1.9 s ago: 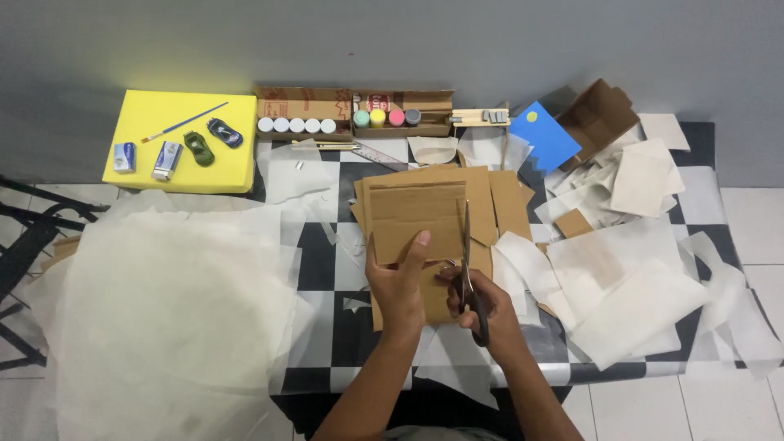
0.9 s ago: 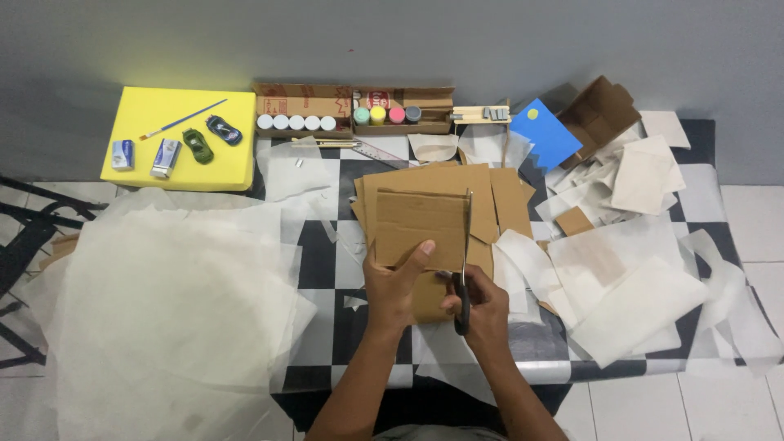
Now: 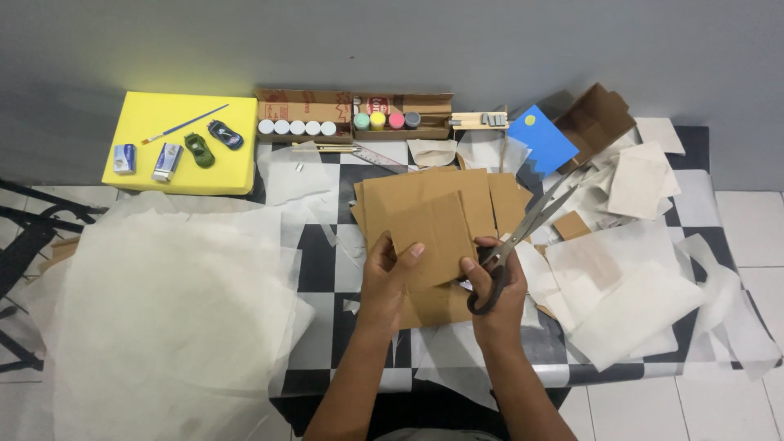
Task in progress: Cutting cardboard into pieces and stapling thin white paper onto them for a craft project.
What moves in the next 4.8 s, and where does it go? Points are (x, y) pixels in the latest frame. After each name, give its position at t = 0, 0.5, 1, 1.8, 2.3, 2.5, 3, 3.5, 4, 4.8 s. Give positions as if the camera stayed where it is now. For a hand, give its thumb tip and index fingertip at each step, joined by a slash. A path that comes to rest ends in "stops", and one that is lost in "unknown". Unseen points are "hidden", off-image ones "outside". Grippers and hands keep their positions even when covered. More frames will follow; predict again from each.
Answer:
small square cardboard piece: (431, 239) (418, 226) (414, 210) (416, 212) (419, 213) (418, 216) (420, 221) (432, 235) (433, 248) (445, 234)
black-handled scissors: (510, 245) (489, 252) (458, 281) (458, 282) (459, 276) (460, 274) (460, 265) (471, 256) (488, 247) (523, 247)
left hand: (423, 248)/(412, 237) (436, 254)/(419, 242) (426, 245)/(421, 235) (430, 249)/(422, 236) (430, 249)/(425, 236) (431, 253)/(424, 240) (431, 258)/(421, 241) (444, 272)/(432, 250) (436, 287)/(424, 260) (450, 275)/(433, 249)
right hand: (461, 263)/(480, 244) (446, 271)/(467, 247) (437, 329)/(434, 284) (438, 326)/(435, 281) (430, 325)/(436, 284) (428, 317)/(437, 281) (429, 308)/(440, 271) (434, 296)/(450, 269) (449, 279)/(467, 259) (470, 262)/(495, 242)

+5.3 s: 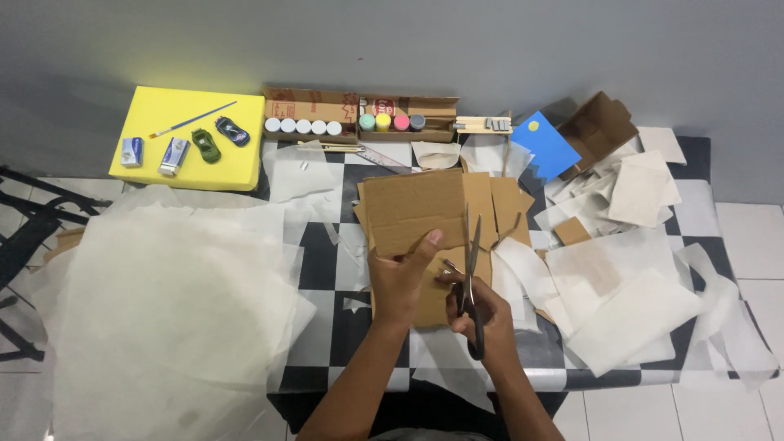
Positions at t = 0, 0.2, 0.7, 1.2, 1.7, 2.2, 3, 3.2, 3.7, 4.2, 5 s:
small square cardboard piece: (415, 213) (415, 216) (412, 217) (406, 220) (402, 226) (400, 227) (410, 222) (411, 224) (415, 227) (400, 229) hidden
black-handled scissors: (469, 282) (465, 280) (455, 276) (454, 272) (488, 256) (542, 258) (528, 274) stops
thin white paper sheet: (611, 273) (611, 273) (611, 273) (611, 273) (611, 273) (611, 273) (611, 273) (617, 280) (619, 270) (455, 279) (491, 219)
left hand: (434, 240)/(427, 232) (434, 244)/(424, 235) (429, 246)/(422, 239) (422, 247)/(416, 242) (420, 252)/(404, 237) (403, 258)/(391, 240) (405, 238)/(404, 232) (405, 238)/(404, 233) (407, 247)/(403, 230) (409, 241)/(405, 227) (386, 229)/(382, 214)
right hand: (450, 328)/(441, 278) (442, 328)/(440, 279) (433, 323)/(437, 283) (426, 315)/(436, 280) (447, 291)/(466, 256) (543, 290)/(563, 279) (538, 288)/(557, 261) (554, 288)/(575, 266) (578, 267)/(581, 265) (490, 254)/(491, 228) (547, 204)/(575, 207)

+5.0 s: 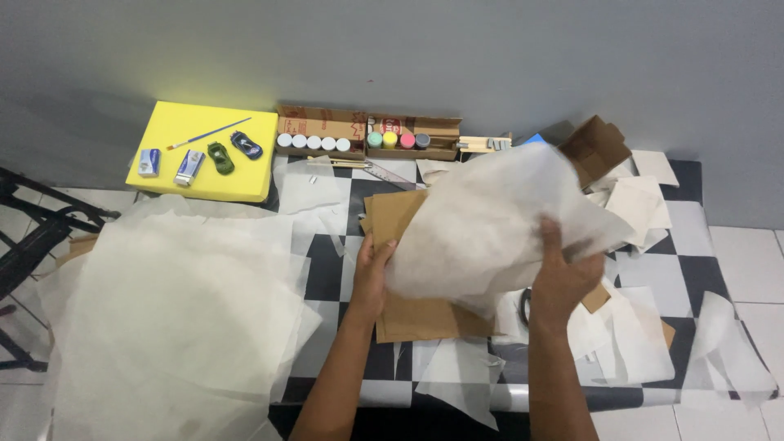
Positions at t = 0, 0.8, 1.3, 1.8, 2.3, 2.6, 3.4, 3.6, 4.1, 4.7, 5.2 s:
small square cardboard piece: hidden (417, 277) (384, 228) (382, 217) (384, 228) (377, 221) (421, 255) (376, 231) (426, 254) (346, 243) (365, 260)
thin white paper sheet: (496, 230) (414, 241) (410, 262) (408, 245) (409, 273) (415, 269) (422, 302) (454, 272) (462, 243) (383, 261) (390, 273)
small purple and silver stapler: (462, 287) (462, 287) (462, 287) (462, 287) hidden hidden hidden hidden hidden (459, 274) (483, 255)
left hand: (393, 241)/(389, 227) (411, 288)/(418, 265) (382, 242)/(386, 242) (384, 230)/(381, 233) (371, 254)/(389, 245) (372, 234)/(370, 225) (412, 256)/(397, 242) (367, 241)/(370, 217) (417, 266)/(420, 254) (342, 258)/(307, 228) (356, 275)/(349, 251)
right hand: (548, 220)/(575, 224) (444, 304)/(430, 275) (439, 297)/(414, 258) (528, 342)/(539, 283) (433, 264)/(465, 199) (439, 270)/(457, 219) (441, 260)/(444, 258) (494, 205)/(494, 221) (514, 192)/(506, 195) (447, 292)/(459, 266) (532, 283)/(542, 272)

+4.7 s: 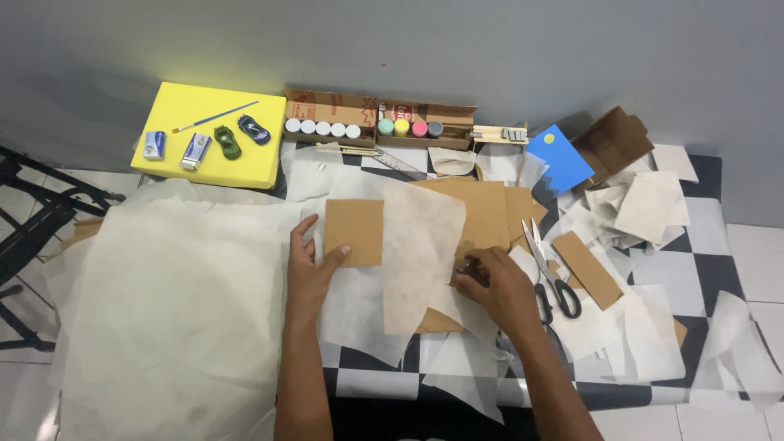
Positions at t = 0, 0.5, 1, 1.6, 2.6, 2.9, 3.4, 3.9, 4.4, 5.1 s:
small square cardboard piece: (354, 233) (372, 250) (424, 248) (428, 277) (415, 245) (414, 247) (423, 248) stops
thin white paper sheet: (392, 251) (398, 264) (455, 261) (457, 284) (447, 300) (447, 300) (457, 301) (469, 305) (466, 305) (458, 305)
small purple and silver stapler: (468, 266) (493, 247) (493, 247) (493, 247) (493, 247) hidden hidden hidden hidden hidden
left hand: (349, 247)/(315, 217) (363, 265)/(356, 241) (417, 266)/(407, 237) (424, 282)/(417, 260) (402, 265)/(402, 250) (409, 265)/(403, 252) (424, 269)/(431, 254) (433, 272)/(438, 253) (436, 274)/(438, 256) (401, 249)/(423, 247)
right hand: (454, 284)/(466, 258) (539, 276)/(549, 266) (550, 282)/(559, 274) (441, 277)/(454, 241) (429, 246)/(443, 226) (432, 246)/(444, 231) (474, 236)/(468, 218) (466, 231)/(463, 216) (453, 226)/(448, 219) (445, 226)/(445, 218)

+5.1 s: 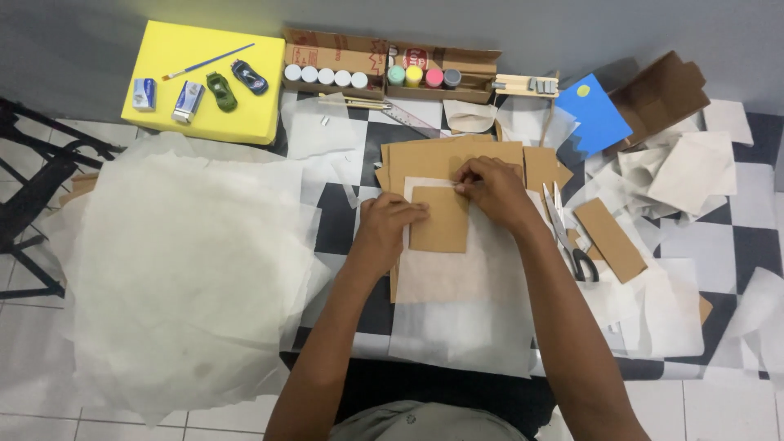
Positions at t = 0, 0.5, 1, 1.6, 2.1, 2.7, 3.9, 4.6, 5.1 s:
small square cardboard piece: (439, 219) (439, 221) (440, 221) (441, 221) (441, 223) (440, 226) (443, 225) (436, 203) (458, 165)
thin white paper sheet: (468, 279) (469, 280) (470, 279) (470, 279) (468, 280) (466, 283) (467, 281) (472, 231) (496, 137)
left hand: (409, 219)/(433, 217) (430, 235)/(442, 226) (437, 233)/(447, 225) (439, 230)/(447, 224) (437, 224)/(446, 213) (442, 224)/(445, 198) (437, 188)/(437, 189) (453, 182)/(441, 170) (461, 184)/(464, 188)
right hand: (459, 192)/(459, 183) (457, 194)/(457, 186) (467, 194)/(462, 184) (467, 189)/(462, 183) (459, 196)/(458, 193) (465, 195)/(462, 200) (430, 259)/(458, 199) (428, 225)/(460, 163) (488, 189)/(485, 186)

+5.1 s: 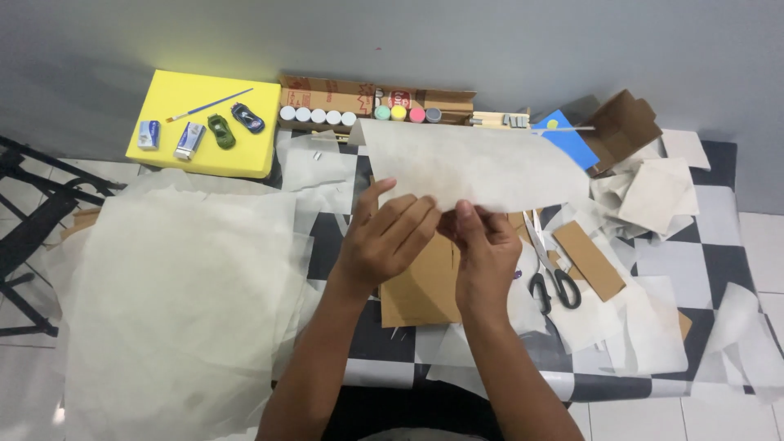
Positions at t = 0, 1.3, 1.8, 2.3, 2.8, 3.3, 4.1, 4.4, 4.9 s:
small square cardboard piece: (435, 190) (429, 224) stops
thin white paper sheet: (466, 165) (444, 188) (447, 184) stops
small purple and silver stapler: (506, 266) (506, 266) (506, 266) (494, 257) (450, 275) (454, 268) (459, 270) (458, 272) (452, 277)
left hand: (438, 206)/(440, 209) (422, 246)/(415, 250) (423, 243)/(415, 244) stops
right hand: (462, 211)/(461, 209) (449, 245)/(454, 250) (480, 243)/(461, 247) (483, 258)/(498, 251) (440, 287)/(456, 263) (458, 257)/(449, 252) (471, 252)/(450, 256) (465, 259)/(451, 254) (452, 270)/(444, 257)

